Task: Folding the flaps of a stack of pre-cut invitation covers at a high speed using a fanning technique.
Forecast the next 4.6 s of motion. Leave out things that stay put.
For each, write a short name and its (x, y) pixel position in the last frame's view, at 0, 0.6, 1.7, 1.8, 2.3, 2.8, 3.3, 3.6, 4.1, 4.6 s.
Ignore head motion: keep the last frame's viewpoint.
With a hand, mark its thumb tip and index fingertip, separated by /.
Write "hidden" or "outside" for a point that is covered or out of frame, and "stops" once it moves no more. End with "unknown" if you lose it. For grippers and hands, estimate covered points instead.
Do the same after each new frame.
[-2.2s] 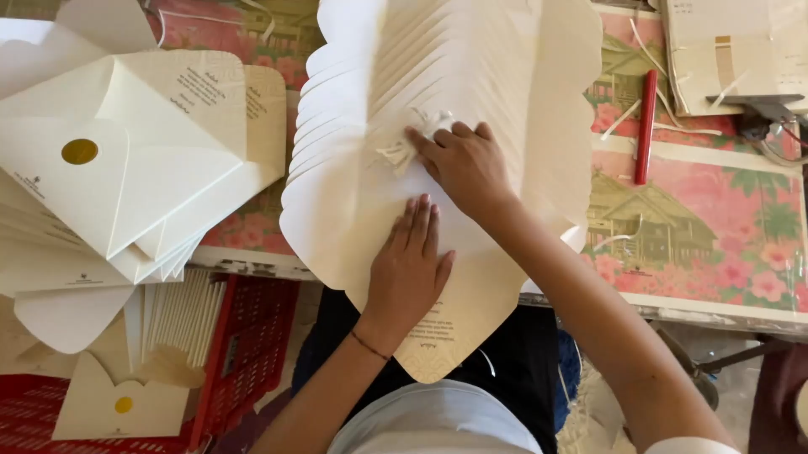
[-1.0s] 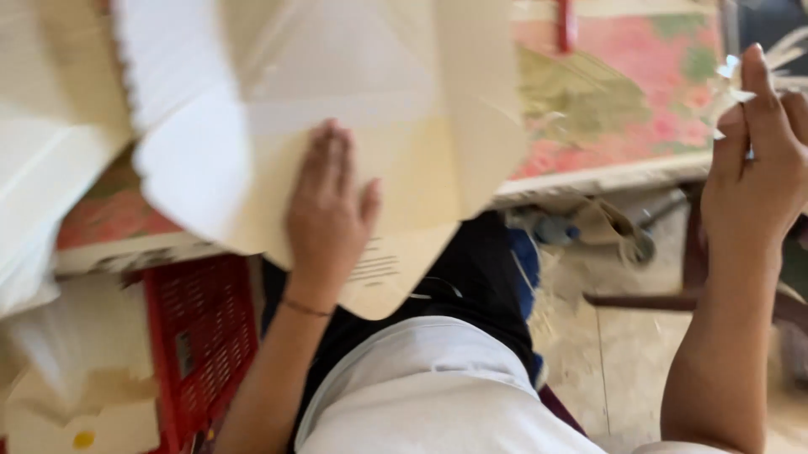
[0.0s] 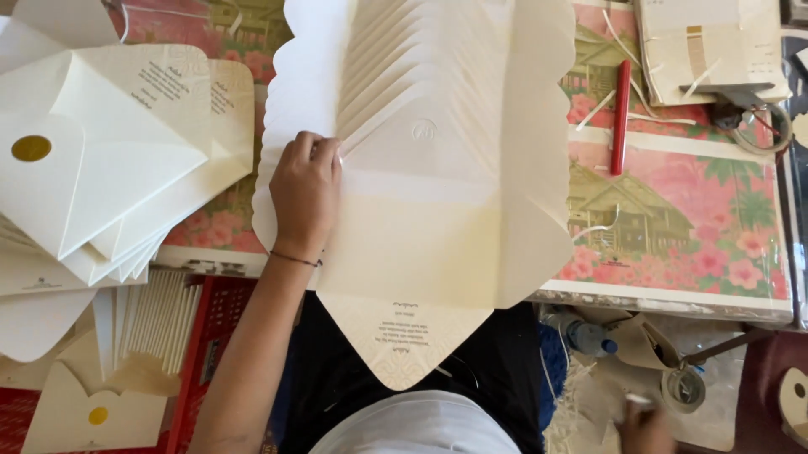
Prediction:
left hand: (332, 153)/(338, 149) (391, 351)/(459, 330) (333, 200)/(325, 190) (333, 199)/(326, 194) (291, 246)/(279, 214) (343, 262)/(334, 228) (340, 264)/(340, 226) (335, 274)/(347, 218) (348, 242)/(344, 216) (342, 242)/(329, 212)
right hand: (626, 393)/(648, 399) (659, 197)/(722, 157) (499, 219)/(502, 204) (498, 220)/(500, 207) (581, 268)/(579, 242) (481, 260)/(485, 225) (470, 265)/(478, 217) (484, 294)/(478, 214) (481, 225)/(486, 215) (479, 246)/(501, 207)

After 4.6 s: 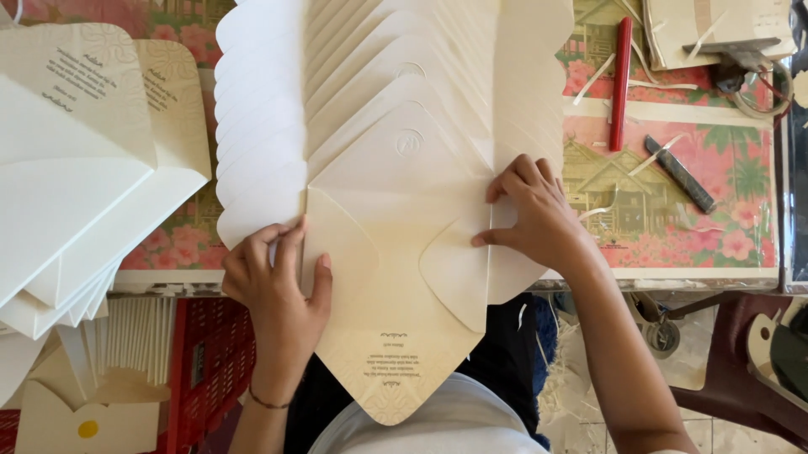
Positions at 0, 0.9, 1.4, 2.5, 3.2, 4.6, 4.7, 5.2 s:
cream invitation cover: (398, 265) (396, 266) (400, 272) (2, 193) stops
cream invitation cover: hidden (403, 157) (403, 157) (400, 247) (399, 250) (396, 243) stops
left hand: (326, 258)/(307, 225) (332, 258)/(366, 216) (368, 261)/(367, 205) (304, 198)/(301, 169) (304, 202)/(304, 189) (322, 262)/(322, 221) (324, 261)/(323, 222) (321, 282)/(331, 223)
right hand: (474, 243)/(495, 200) (472, 246)/(447, 241) (374, 403)/(342, 355) (494, 208)/(497, 186) (497, 208)/(494, 197) (464, 252)/(469, 206) (462, 255)/(469, 206) (473, 293)/(469, 209)

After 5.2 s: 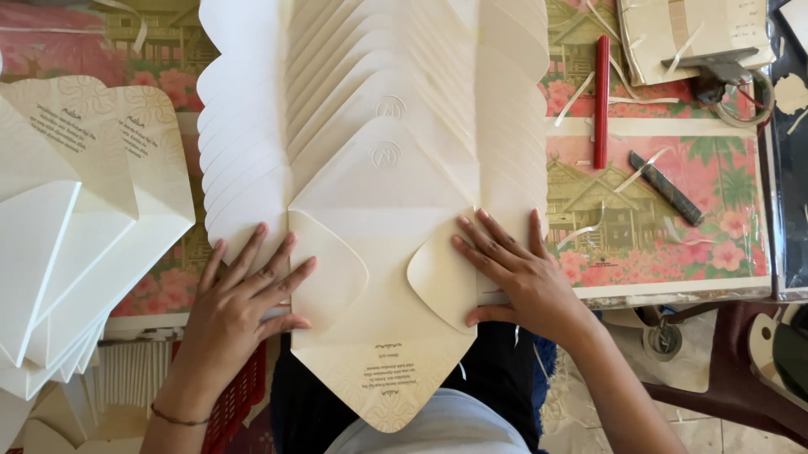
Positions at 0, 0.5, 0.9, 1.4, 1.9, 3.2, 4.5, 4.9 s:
cream invitation cover: (385, 275) (386, 272) (386, 273) (386, 279) (384, 278) (5, 213) stops
cream invitation cover: hidden hidden (382, 159) (382, 159) (382, 159) (393, 278) (375, 290) (375, 271)
left hand: (309, 320)/(316, 262) (320, 280)/(289, 247) (314, 272)/(305, 193) (313, 276)/(348, 229) (364, 262)/(352, 221) (301, 233)/(298, 205) (252, 341)/(223, 306) (312, 294)/(290, 252)
right hand: (462, 322)/(454, 239) (459, 255)/(467, 182) (450, 253)/(444, 230) (453, 258)/(421, 247) (376, 335)/(365, 268) (485, 226)/(492, 199) (545, 306)/(525, 269) (445, 282)/(447, 231)

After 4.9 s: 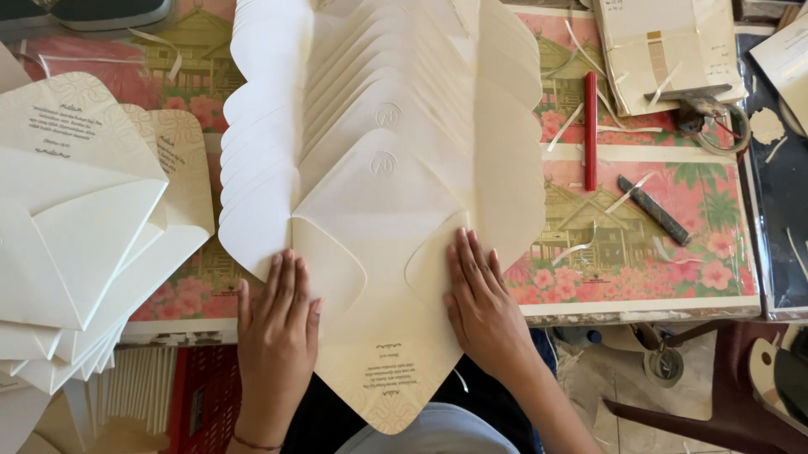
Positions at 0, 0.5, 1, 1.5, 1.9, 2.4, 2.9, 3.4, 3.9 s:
cream invitation cover: (383, 280) (386, 274) (387, 273) (386, 269) (387, 272) (385, 278) (169, 154) (93, 189) (93, 189)
cream invitation cover: hidden hidden hidden (374, 166) (374, 166) (374, 166) (375, 244) (382, 274) (392, 301)
left hand: (322, 302)/(303, 261) (306, 311)/(313, 267) (314, 284)/(315, 254) (319, 275)/(315, 182) (322, 276)/(354, 230) (357, 262)/(360, 216) (107, 256)/(85, 221) (271, 296)/(241, 248) (305, 255)/(296, 231)
right hand: (448, 293)/(450, 245) (465, 319)/(448, 251) (459, 283)/(445, 251) (451, 262)/(448, 215) (447, 258)/(431, 250) (378, 358)/(358, 297) (424, 363)/(418, 298) (422, 361)/(420, 369) (461, 261)/(470, 227)

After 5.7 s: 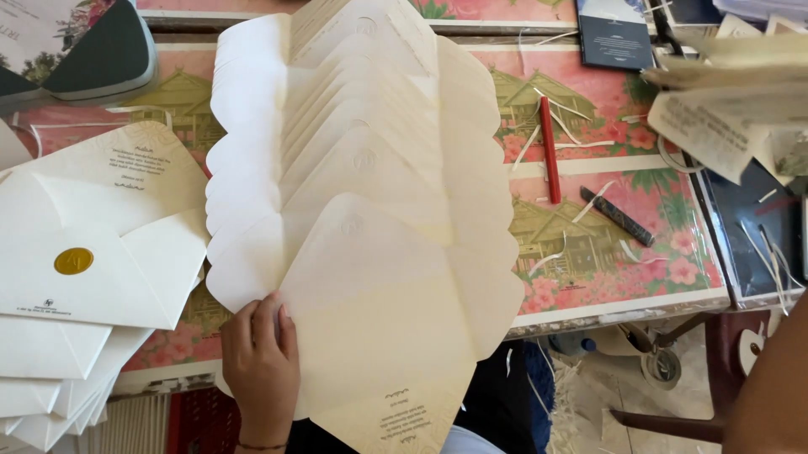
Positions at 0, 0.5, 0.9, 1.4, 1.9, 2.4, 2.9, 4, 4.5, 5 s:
cream invitation cover: (379, 328) (376, 328) (376, 320) (378, 324) (372, 337) (368, 309) (361, 299) (315, 282) (323, 285) (355, 300)
navy floral invitation card: (614, 32) (614, 32) (622, 8) (619, 24) (621, 54) stops

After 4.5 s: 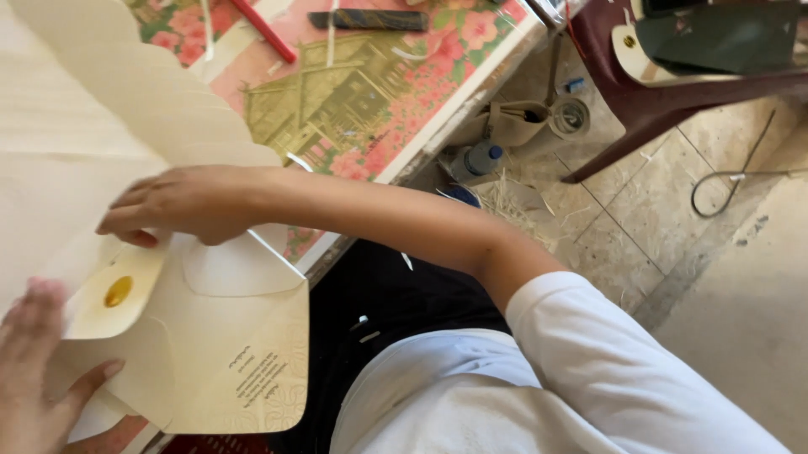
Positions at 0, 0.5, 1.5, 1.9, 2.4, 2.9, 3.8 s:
cream invitation cover: (170, 315) (213, 303) outside outside stops
cream invitation cover: hidden (40, 223) (62, 347) (156, 320) (165, 316) (106, 357) (144, 311)
left hand: (126, 378)/(48, 286) (119, 363)/(100, 301) outside (40, 375)/outside (19, 393)/outside outside (99, 419)/(55, 399)
right hand: (191, 209)/(157, 237) (200, 275)/(128, 271) (258, 397)/(171, 388) (206, 236)/(180, 197) (214, 204)/(200, 187) (304, 110)/(317, 104) (254, 260)/(204, 235)

